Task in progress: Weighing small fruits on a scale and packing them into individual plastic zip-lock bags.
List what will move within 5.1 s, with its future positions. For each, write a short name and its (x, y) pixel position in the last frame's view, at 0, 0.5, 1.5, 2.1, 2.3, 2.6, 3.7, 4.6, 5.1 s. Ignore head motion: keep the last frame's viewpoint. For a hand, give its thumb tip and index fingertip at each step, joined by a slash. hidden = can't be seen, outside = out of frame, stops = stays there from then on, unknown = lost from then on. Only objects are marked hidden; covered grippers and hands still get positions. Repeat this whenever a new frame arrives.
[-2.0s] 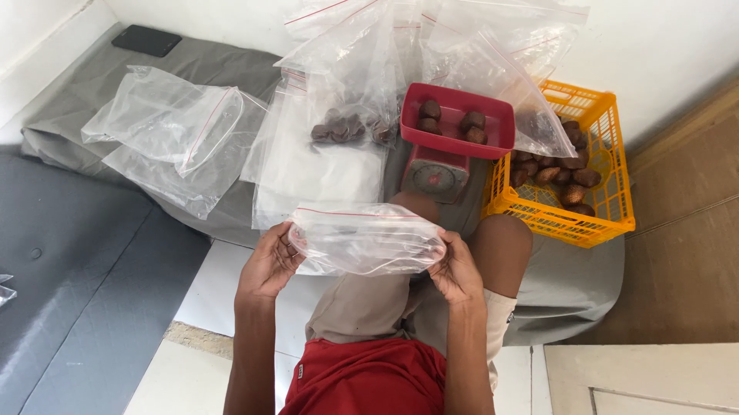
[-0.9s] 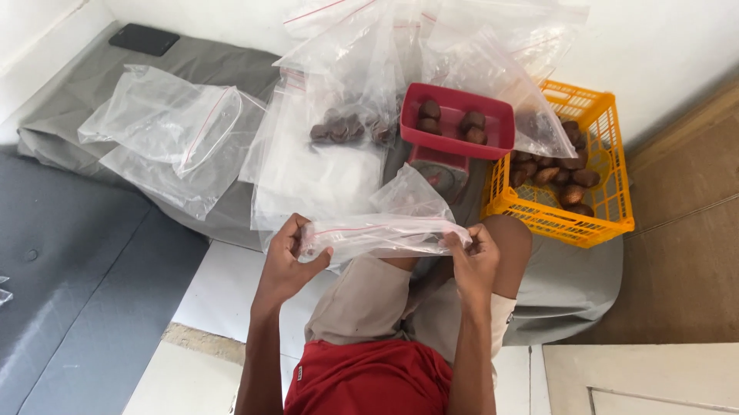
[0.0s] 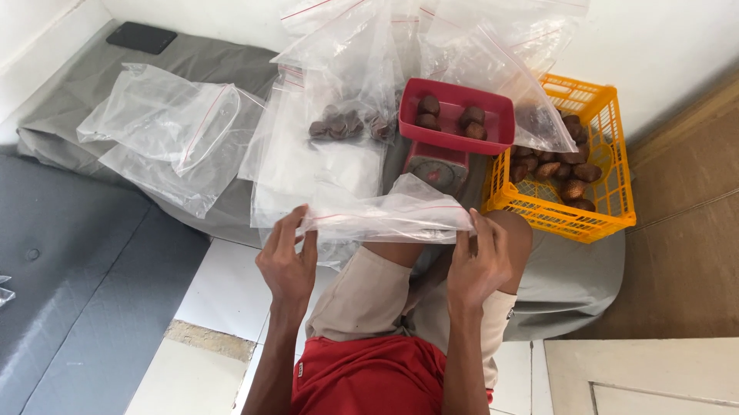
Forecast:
clear zip-lock bag: (390, 218) (383, 232) (361, 253) (374, 246) (377, 234) (390, 223) (394, 218) (389, 246) (382, 241)
left hand: (311, 221)/(304, 206) (327, 234)/(334, 227) (271, 237)/(279, 241) (326, 233)/(306, 214) (329, 257)/(319, 215) (335, 253)/(320, 203) (338, 230)/(332, 216) (305, 227)/(315, 229) (315, 226)/(320, 242)
right hand: (462, 223)/(470, 210) (436, 230)/(436, 215) (447, 245)/(445, 266) (411, 264)/(418, 232) (415, 263)/(443, 208) (413, 275)/(468, 199) (456, 229)/(460, 213) (469, 247)/(454, 242) (446, 237)/(452, 239)

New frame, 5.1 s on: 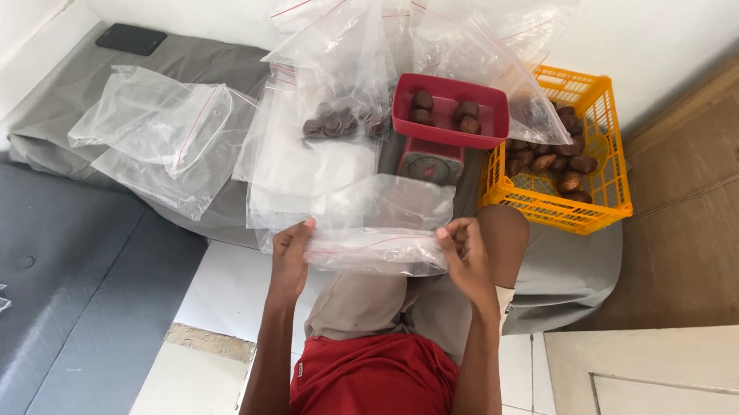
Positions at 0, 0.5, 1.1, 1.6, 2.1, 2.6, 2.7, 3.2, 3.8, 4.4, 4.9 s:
clear zip-lock bag: (376, 235) (383, 237) (387, 231) (390, 222) (390, 214) (388, 225) (383, 234) (379, 244) (379, 250) (383, 236) (391, 234)
left hand: (308, 222)/(313, 238) (329, 234)/(335, 223) (331, 246)/(328, 205) (339, 243)/(331, 203) (335, 234)/(323, 209) (329, 227)/(329, 212) (322, 228)/(325, 216) (297, 225)/(309, 227) (306, 235)/(311, 249) (325, 226)/(307, 218) (331, 231)/(323, 198)
right hand: (441, 230)/(447, 232) (437, 246)/(444, 210) (420, 266)/(466, 199) (439, 256)/(464, 197) (446, 237)/(462, 206) (449, 225)/(455, 205) (448, 227)/(450, 209) (459, 243)/(447, 236) (468, 240)/(452, 239) (428, 244)/(454, 205) (421, 271)/(471, 202)

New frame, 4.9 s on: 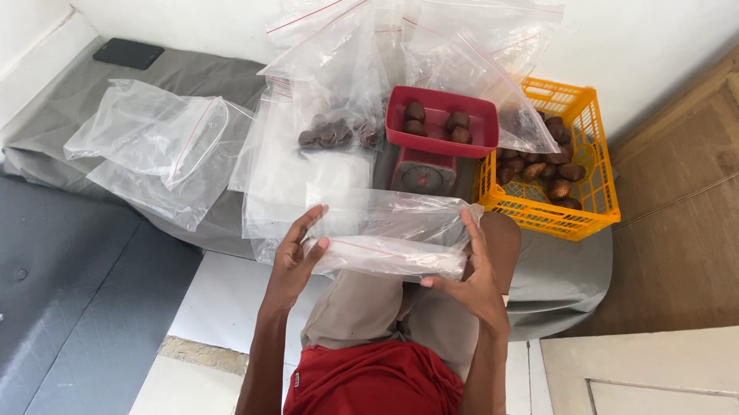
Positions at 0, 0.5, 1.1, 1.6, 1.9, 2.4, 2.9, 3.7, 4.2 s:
clear zip-lock bag: (387, 242) (387, 231) (390, 221) (389, 226) (379, 243) (378, 250) (374, 265) (372, 249) (388, 248)
left hand: (328, 240)/(320, 207) (344, 253)/(329, 209) (329, 237)/(319, 215) (328, 233)/(331, 223) (313, 238)/(321, 235) (292, 233)/(306, 228) (287, 233)/(294, 250) (310, 235)/(296, 245) (322, 236)/(327, 220)
right hand: (417, 278)/(464, 210) (440, 253)/(450, 214) (442, 239)/(462, 210) (445, 236)/(447, 220) (443, 246)/(438, 236) (465, 253)/(451, 243) (464, 259)/(458, 267) (429, 258)/(445, 231) (446, 252)/(482, 213)

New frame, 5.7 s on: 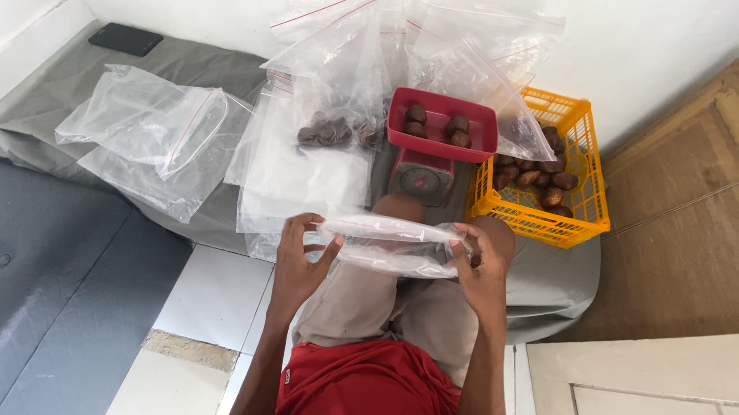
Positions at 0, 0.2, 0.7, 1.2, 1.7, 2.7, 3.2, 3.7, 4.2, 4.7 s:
small brown fruit: (415, 129) (415, 129) (415, 129) (415, 129) (415, 129) (416, 123) (393, 166) (366, 241) (362, 244) (365, 249)
left hand: (343, 239)/(324, 217) (340, 243)/(324, 223) (334, 257)/(354, 229) (340, 250)/(351, 222) (358, 253)/(358, 218) (354, 264)/(355, 225) (355, 261)/(356, 221) (357, 263)/(352, 220) (356, 263)/(355, 220) (360, 266)/(360, 223)
right hand: (450, 240)/(453, 227) (455, 239)/(462, 224) (452, 257)/(437, 256) (455, 264)/(437, 236) (436, 143)/(441, 130) (412, 128)/(428, 119) (388, 180)/(390, 155) (369, 254)/(371, 227) (391, 204)/(387, 193) (421, 120)/(425, 102)

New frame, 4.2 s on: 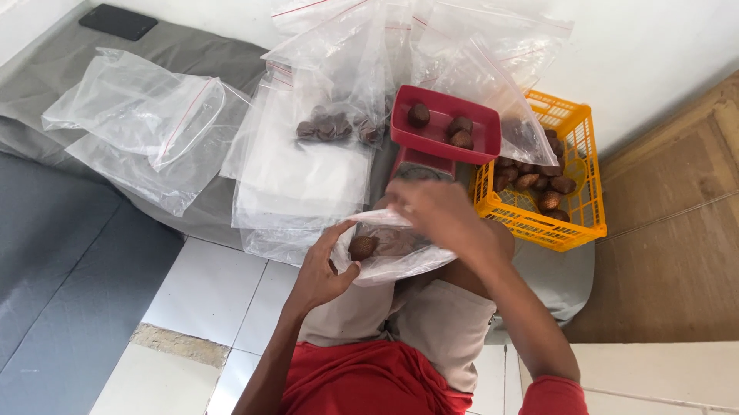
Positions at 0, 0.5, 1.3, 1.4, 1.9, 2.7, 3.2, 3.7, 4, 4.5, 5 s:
small brown fruit: (418, 115) (418, 115) (423, 114) (425, 110) (402, 172) (374, 252) (373, 253) (371, 251) (375, 251) (368, 255) (366, 254)
small brown fruit: (461, 139) (461, 139) (461, 139) (461, 139) (461, 139) (461, 139) (464, 136) (465, 130) (456, 153) (383, 239) (374, 235)
right hand: (396, 208)/(391, 196) (425, 122)/(431, 104) (418, 118)/(433, 104) (421, 117)/(435, 101) (393, 186)/(388, 157) (396, 227)/(393, 217) (456, 131)/(482, 135) (459, 133)/(480, 137) (447, 165)/(458, 143) (387, 254)/(385, 223) (386, 246)/(375, 232)

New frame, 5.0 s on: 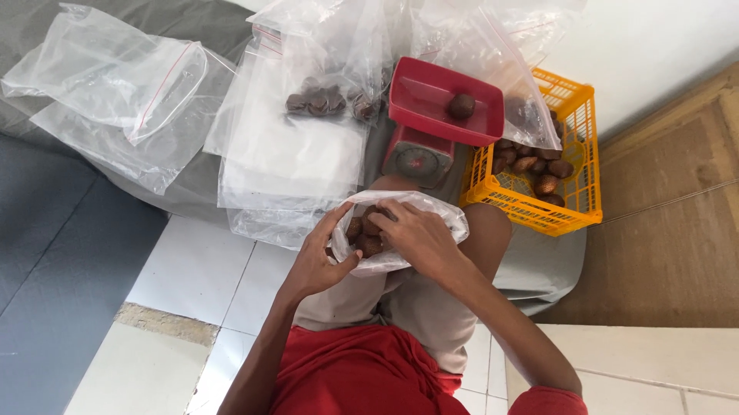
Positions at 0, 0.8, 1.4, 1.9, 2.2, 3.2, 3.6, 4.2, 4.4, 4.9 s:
clear zip-lock bag: (397, 233) (400, 229) (402, 233) (388, 229) (389, 232) (387, 244) (387, 242) (381, 254) (382, 258) (377, 264)
small brown fruit: (353, 229) hidden hidden hidden hidden (347, 225) (340, 227) (338, 237) (341, 241) (339, 251)
small brown fruit: (368, 246) (366, 244) (368, 246) (363, 242) (363, 243) (356, 251) (352, 247) (354, 259) (354, 260) (350, 271)
small brown fruit: (373, 221) (369, 220) (370, 222) (365, 219) (362, 220) (366, 230) (371, 234) (387, 259) (388, 258) (378, 273)
small brown fruit: (460, 106) (460, 106) (465, 105) (402, 223) (410, 233) (417, 256) (421, 249) (420, 270) (418, 271) (408, 276)
left hand: (360, 252)/(354, 200) (362, 252)/(356, 198) (365, 254)/(360, 200) (359, 244)/(356, 197) (357, 243)/(353, 196) (342, 232)/(333, 208) (326, 228)/(323, 230) (330, 226)/(315, 225) (332, 229)/(315, 234) (324, 238)/(327, 239)
right hand: (385, 232)/(374, 218) (471, 107)/(475, 85) (456, 108)/(470, 91) (412, 230)/(405, 203) (411, 240)/(408, 216) (439, 252)/(445, 243) (442, 242)/(452, 231) (430, 261)/(435, 258) (425, 260)/(433, 269) (442, 276)/(433, 260)

